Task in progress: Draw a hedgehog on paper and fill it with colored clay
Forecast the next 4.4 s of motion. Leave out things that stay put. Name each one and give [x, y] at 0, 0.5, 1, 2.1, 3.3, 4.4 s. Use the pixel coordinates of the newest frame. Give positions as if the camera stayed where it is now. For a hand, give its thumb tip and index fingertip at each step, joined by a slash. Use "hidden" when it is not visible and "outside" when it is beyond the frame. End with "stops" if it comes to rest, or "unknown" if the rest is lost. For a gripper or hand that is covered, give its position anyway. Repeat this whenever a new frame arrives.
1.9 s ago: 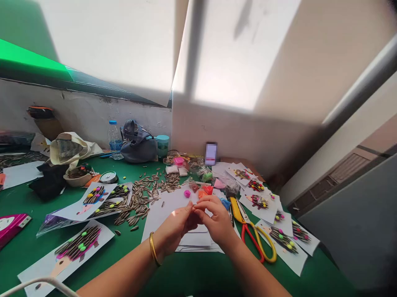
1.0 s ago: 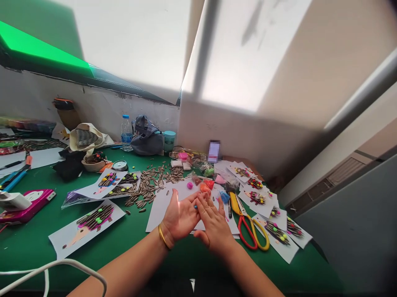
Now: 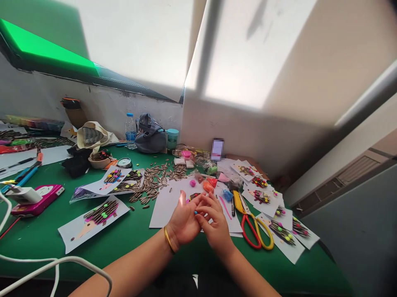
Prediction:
bag of blue clay: [228, 196] [228, 196] [228, 196] [228, 196] [227, 193] [203, 202]
left hand: [189, 189]/[210, 191] [207, 211]/[206, 217] [188, 186]/[190, 190] [185, 190]/[186, 195] [185, 191]/[187, 191] [199, 200]/[197, 203]
right hand: [198, 215]/[195, 212] [205, 216]/[203, 211] [212, 196]/[212, 196] [211, 204]/[209, 202] [227, 194]/[227, 190] [205, 207]/[201, 199]

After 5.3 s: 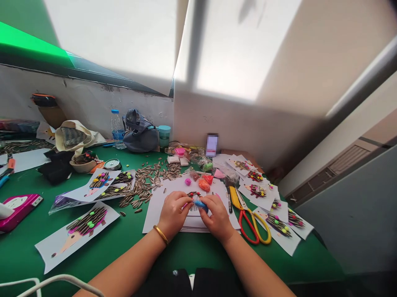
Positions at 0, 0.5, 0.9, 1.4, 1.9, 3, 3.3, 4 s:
small blue clay piece: hidden hidden hidden hidden hidden hidden [187, 219] [199, 255]
bag of blue clay: [200, 203] [222, 187] [221, 188] [202, 198] [206, 196] [221, 187] stops
left hand: [192, 202]/[193, 202] [190, 196]/[191, 192] [193, 200]/[191, 200] [193, 200]/[195, 197] [190, 198]/[192, 197] [194, 196]/[204, 209] [173, 184]/[195, 184] [173, 181]/[187, 181]
right hand: [202, 208]/[198, 201] [220, 188]/[223, 185] [220, 189]/[221, 185] [204, 203]/[202, 195] [208, 198]/[206, 192] [202, 206]/[197, 204] [184, 225]/[180, 205] [201, 206]/[196, 206]

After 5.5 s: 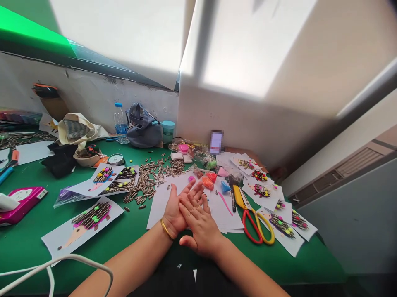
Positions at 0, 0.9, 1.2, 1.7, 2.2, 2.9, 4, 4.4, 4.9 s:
left hand: [174, 183]/[194, 180] [172, 183]/[192, 180] [174, 182]/[194, 180] [172, 171]/[187, 173] [179, 186]/[179, 189] [180, 188]/[180, 192] [179, 188]/[180, 192] [178, 188]/[179, 190] [178, 193]/[182, 190]
right hand: [181, 242]/[182, 202] [177, 244]/[179, 206] [190, 219]/[180, 212] [212, 192]/[210, 192] [209, 197]/[208, 197] [205, 197]/[203, 197] [207, 201]/[201, 199] [217, 195]/[211, 193] [214, 199]/[214, 200]

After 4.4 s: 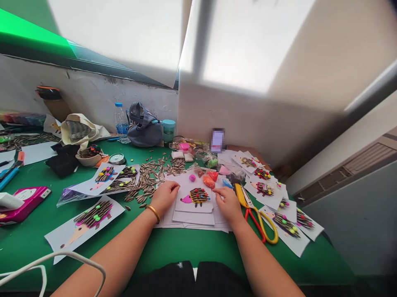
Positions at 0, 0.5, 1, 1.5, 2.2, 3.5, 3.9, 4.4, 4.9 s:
hedgehog picture card: [195, 199] [195, 199] [195, 199] [196, 197] [199, 197] [116, 175] stops
magenta clay ball: [192, 177] [192, 177] [192, 177] [192, 177] [192, 177] [192, 177] [192, 177] [193, 178] [183, 178]
small white paper card: [194, 218] [194, 218] [194, 218] [194, 218] [194, 218] [194, 218] [194, 218] [194, 218] [198, 201]
left hand: [178, 187]/[180, 189] [178, 192]/[182, 189] [178, 192]/[182, 190] [179, 192]/[182, 190] [183, 188]/[184, 184] [101, 171]/[98, 170] [176, 178]/[176, 174] [193, 179]/[193, 176] [182, 183]/[185, 175]
right hand: [218, 194]/[212, 191] [215, 197]/[215, 199] [212, 205]/[214, 208] [213, 201]/[212, 202] [214, 197]/[215, 197] [215, 192]/[212, 195] [213, 193]/[211, 195] [207, 200]/[205, 199] [204, 226]/[200, 211]

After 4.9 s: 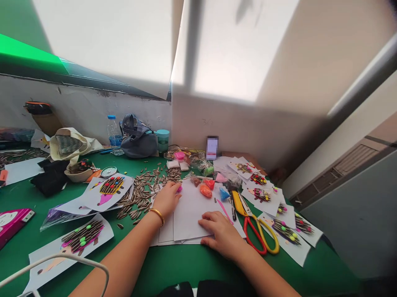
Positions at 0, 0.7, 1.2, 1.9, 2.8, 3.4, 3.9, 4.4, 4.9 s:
small white paper card: [194, 219] [205, 206] [220, 226] [209, 200] [207, 215] hidden hidden [205, 227] [205, 227]
folded white paper sheet: [166, 231] [166, 231] [183, 216] [184, 206] [180, 206] [198, 206] [193, 226] [197, 205] [197, 205]
left hand: [179, 194]/[182, 186] [191, 202]/[187, 206] [188, 241]/[189, 236] [183, 226]/[187, 229] [173, 184]/[173, 182] [197, 196]/[197, 192] [201, 214]/[200, 213] [189, 196]/[187, 193] [188, 195]/[187, 193]
right hand: [203, 240]/[198, 224] [217, 203]/[217, 205] [229, 214]/[230, 217] [215, 192]/[217, 195] [210, 197]/[204, 191] [204, 208]/[203, 194] [207, 200]/[207, 202] [218, 194]/[218, 197] [217, 194]/[217, 197]

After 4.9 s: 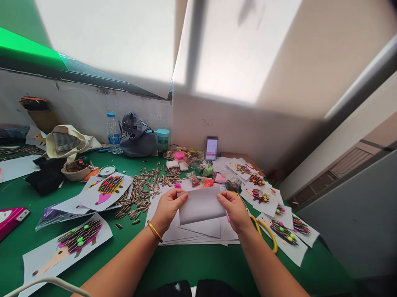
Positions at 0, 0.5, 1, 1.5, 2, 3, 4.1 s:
folded white paper sheet: [202, 205] [202, 205] [202, 205] [199, 210] [204, 212] [199, 208] [201, 199]
right hand: [218, 194]/[218, 198] [218, 195]/[217, 198] [218, 195]/[218, 198] [216, 202]/[214, 199] [210, 205]/[209, 207] [207, 202]/[206, 204] [211, 199]/[210, 197]

